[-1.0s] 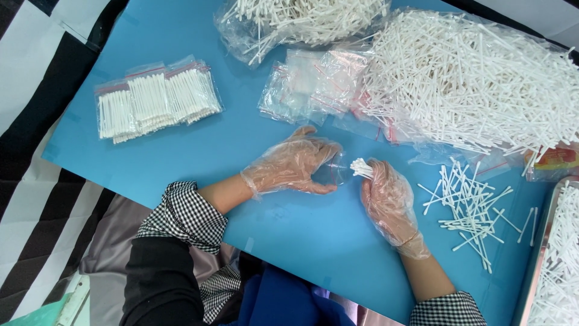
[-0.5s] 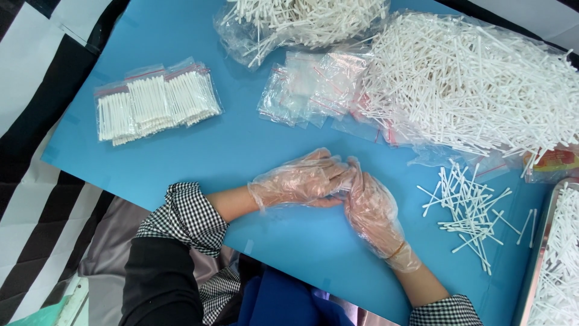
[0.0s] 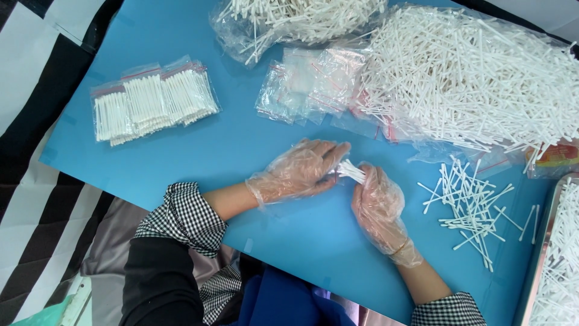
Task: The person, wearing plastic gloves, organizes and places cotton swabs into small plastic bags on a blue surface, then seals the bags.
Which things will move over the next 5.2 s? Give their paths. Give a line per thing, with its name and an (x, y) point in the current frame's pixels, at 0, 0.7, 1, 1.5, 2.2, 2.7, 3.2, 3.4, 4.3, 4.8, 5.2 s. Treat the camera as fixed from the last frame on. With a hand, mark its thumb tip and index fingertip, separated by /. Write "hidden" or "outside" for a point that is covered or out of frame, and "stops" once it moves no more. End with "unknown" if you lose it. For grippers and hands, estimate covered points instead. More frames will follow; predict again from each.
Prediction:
bundle of white cotton swabs: (353, 172) (357, 174) (350, 178) (355, 183) (359, 171) (345, 166) (344, 161) (346, 167) (348, 177) (349, 180) (344, 185)
small clear zip bag: (334, 170) (338, 170) (342, 178) (348, 182) (353, 173) (342, 168) (344, 164) (346, 168) (347, 178) (347, 182) (343, 186)
left hand: (335, 182)/(348, 144) (342, 184)/(354, 144) (339, 188)/(355, 155) (348, 195)/(363, 151) (358, 185)/(367, 139) (350, 179)/(348, 129) (350, 174)/(350, 158) (354, 178)/(338, 182) (356, 188)/(339, 187) (344, 179)/(344, 184) (346, 181)/(337, 191)
right hand: (360, 180)/(359, 167) (361, 179)/(359, 177) (356, 184)/(359, 177) (351, 194)/(363, 165) (363, 180)/(370, 149) (330, 182)/(355, 153) (359, 163)/(360, 157) (367, 163)/(367, 159) (344, 177)/(354, 159) (339, 181)/(352, 158) (334, 193)/(347, 163)

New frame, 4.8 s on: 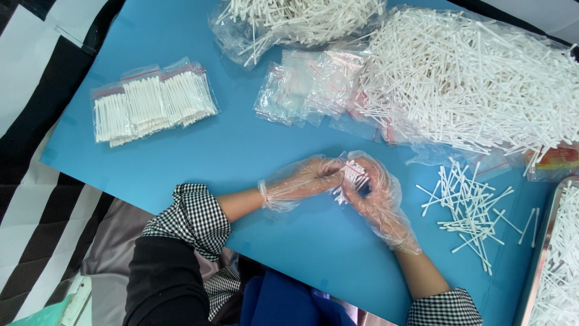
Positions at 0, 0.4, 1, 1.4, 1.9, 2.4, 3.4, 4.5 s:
bundle of white cotton swabs: (349, 180) (344, 185) (345, 182) (347, 187) (347, 192) (347, 195) (344, 182) (340, 183)
left hand: (344, 179)/(344, 184) (346, 180)/(337, 190) (343, 176)/(339, 188) (344, 176)/(332, 190) (349, 178)/(326, 194) (348, 186)/(336, 196) (351, 182)/(342, 186) (351, 185)/(337, 189)
right hand: (339, 180)/(352, 158) (334, 193)/(347, 162) (351, 177)/(355, 160) (346, 177)/(349, 162) (350, 181)/(350, 163) (351, 183)/(350, 171) (358, 179)/(358, 172) (351, 175)/(356, 166)

